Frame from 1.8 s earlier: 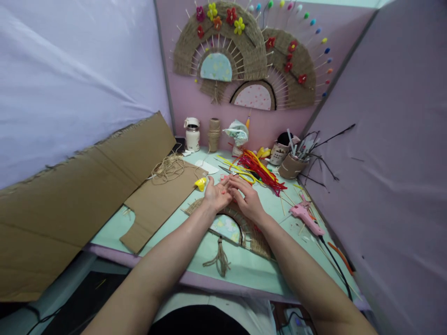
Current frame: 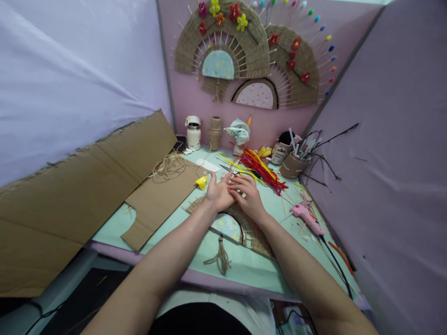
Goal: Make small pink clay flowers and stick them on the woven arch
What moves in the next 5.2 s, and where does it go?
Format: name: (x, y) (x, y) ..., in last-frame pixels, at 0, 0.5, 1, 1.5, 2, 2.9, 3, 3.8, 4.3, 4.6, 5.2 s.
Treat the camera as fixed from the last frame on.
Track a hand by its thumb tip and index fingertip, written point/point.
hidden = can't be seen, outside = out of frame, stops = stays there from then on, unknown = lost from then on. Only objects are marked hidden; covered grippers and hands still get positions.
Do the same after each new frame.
left hand: (212, 170)/(234, 170) (206, 168)/(222, 168) (209, 169)/(223, 172) (211, 169)/(224, 173) (233, 181)/(232, 183) (238, 203)/(234, 198) (238, 203)/(234, 198) (233, 201)/(233, 198) (233, 199)/(233, 196) (218, 176)/(221, 173) (222, 186)/(223, 185)
right hand: (231, 189)/(226, 188) (241, 196)/(239, 197) (236, 200)/(234, 202) (237, 202)/(235, 204) (238, 202)/(235, 205) (248, 201)/(237, 200) (250, 200)/(238, 195) (244, 206)/(237, 206) (245, 205)/(238, 204) (250, 199)/(240, 194) (250, 198)/(241, 196)

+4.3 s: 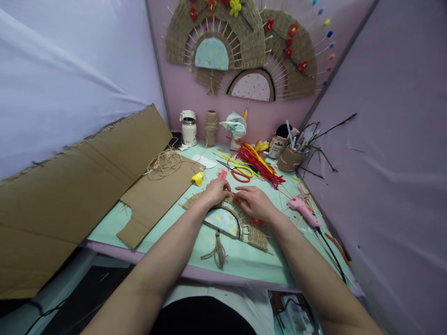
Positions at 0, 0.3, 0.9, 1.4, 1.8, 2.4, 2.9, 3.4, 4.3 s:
left hand: (230, 194)/(230, 192) (214, 171)/(217, 168) (219, 182)/(220, 181) (236, 181)/(233, 179) (236, 178)/(235, 176) (239, 183)/(237, 176) (227, 174)/(227, 170) (225, 180)/(228, 171) (219, 169)/(233, 168)
right hand: (242, 200)/(234, 199) (247, 194)/(237, 189) (246, 193)/(238, 191) (247, 190)/(239, 188) (248, 188)/(241, 187) (249, 184)/(243, 181) (249, 184)/(243, 183) (247, 186)/(241, 184) (243, 189)/(238, 178)

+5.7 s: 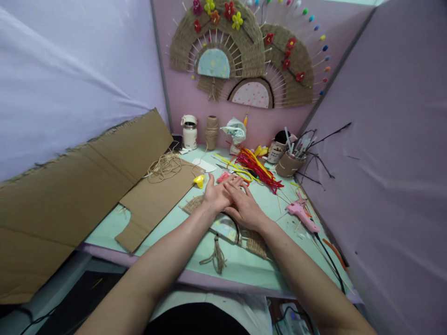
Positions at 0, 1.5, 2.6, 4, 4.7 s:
left hand: (210, 172)/(233, 173) (210, 173)/(232, 173) (204, 168)/(222, 169) (207, 169)/(221, 173) (230, 191)/(232, 185)
right hand: (223, 210)/(223, 185) (226, 205)/(221, 190) (238, 192)/(237, 185) (236, 200)/(233, 200) (243, 200)/(233, 192)

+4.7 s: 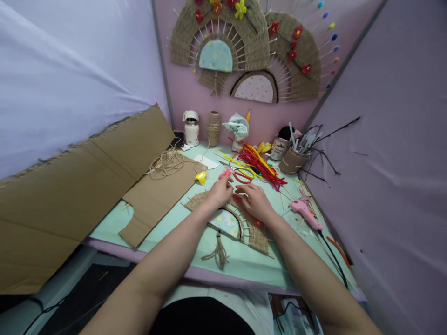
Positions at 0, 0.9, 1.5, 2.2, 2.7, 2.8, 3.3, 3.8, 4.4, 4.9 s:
left hand: (233, 187)/(234, 181) (233, 194)/(237, 189) (233, 194)/(236, 187) (233, 194)/(237, 189) (230, 192)/(235, 184) (230, 193)/(236, 184) (230, 194)/(234, 195) (230, 194)/(233, 193) stops
right hand: (245, 197)/(235, 188) (244, 198)/(234, 188) (244, 198)/(233, 189) (243, 198)/(234, 187) (241, 199)/(235, 194) (240, 200)/(236, 197) (245, 198)/(240, 197) (243, 201)/(235, 198) stops

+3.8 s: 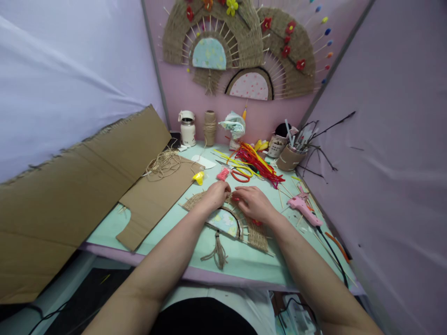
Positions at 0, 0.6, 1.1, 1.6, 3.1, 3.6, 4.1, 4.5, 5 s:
yellow clay lump: (199, 178) (199, 178) (199, 178) (203, 174) (238, 183) (238, 183) (238, 185) (238, 184) (226, 176)
left hand: (228, 193)/(231, 192) (226, 194)/(230, 190) (226, 194)/(230, 190) (206, 177)/(201, 172) (235, 184)/(239, 181) (235, 185)/(237, 181) (237, 186)/(240, 183) (236, 185)/(240, 183) (223, 178)/(226, 174)
right hand: (240, 200)/(233, 197) (239, 201)/(232, 198) (240, 200)/(234, 198) (241, 195)/(235, 192) (245, 184)/(245, 185) (248, 182)/(244, 184) (243, 185)/(241, 184) (244, 186)/(242, 186) (246, 181)/(245, 183)

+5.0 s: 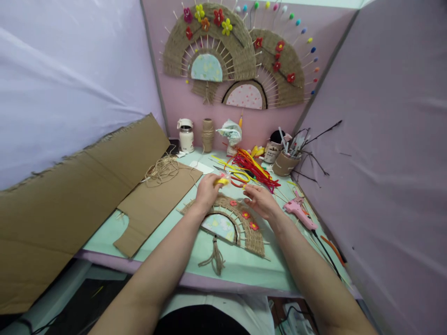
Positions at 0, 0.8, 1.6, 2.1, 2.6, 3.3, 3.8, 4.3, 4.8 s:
yellow clay lump: (223, 181) (204, 185) stops
small yellow clay piece: hidden (233, 187) (237, 194) (239, 195) hidden hidden hidden hidden hidden
left hand: (220, 184)/(223, 180) (236, 188)/(236, 185) (237, 195)/(236, 194) (236, 196)/(238, 199) (232, 180)/(229, 185) (231, 182)/(231, 180) (229, 177)/(226, 185) (224, 185)/(225, 180) (221, 177)/(224, 180)
right hand: (242, 186)/(241, 188) (239, 193)/(234, 187) (239, 193)/(238, 194) (241, 195)/(242, 192) (246, 190)/(246, 193) (250, 193)/(245, 193) (253, 189)/(247, 188) (249, 189)/(241, 188) (244, 192)/(236, 191)

